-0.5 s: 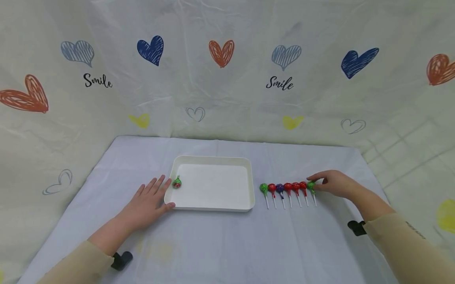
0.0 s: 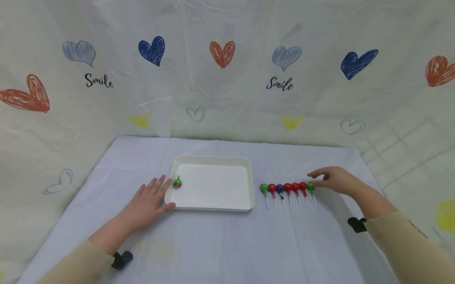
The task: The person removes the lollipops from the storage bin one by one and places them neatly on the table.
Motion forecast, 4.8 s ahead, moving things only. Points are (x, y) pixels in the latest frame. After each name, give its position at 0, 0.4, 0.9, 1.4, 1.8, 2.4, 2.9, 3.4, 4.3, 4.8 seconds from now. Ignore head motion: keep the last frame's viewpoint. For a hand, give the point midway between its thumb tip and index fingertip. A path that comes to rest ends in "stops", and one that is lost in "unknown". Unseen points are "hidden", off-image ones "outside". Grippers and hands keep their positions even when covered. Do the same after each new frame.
green lollipop: (177, 183) (177, 183) (177, 183) (177, 183) (177, 183) (177, 183) (177, 183) (178, 183) (187, 186) (206, 182)
right hand: (315, 182) (308, 179) (284, 175) (254, 173) (230, 170) (198, 177) (187, 183) (184, 185) (192, 190) (212, 187)

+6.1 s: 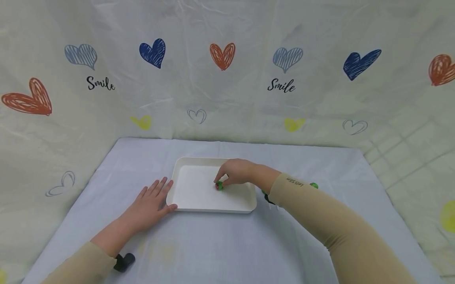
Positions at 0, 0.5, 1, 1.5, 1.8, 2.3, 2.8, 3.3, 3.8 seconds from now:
green lollipop: (220, 186) (220, 186) (223, 187) (225, 187) (226, 187) (231, 178) (252, 172) (288, 175) hidden
right hand: (225, 186) (224, 187) (227, 189) (230, 189) (230, 187) (235, 179) (256, 172) (294, 175) unknown

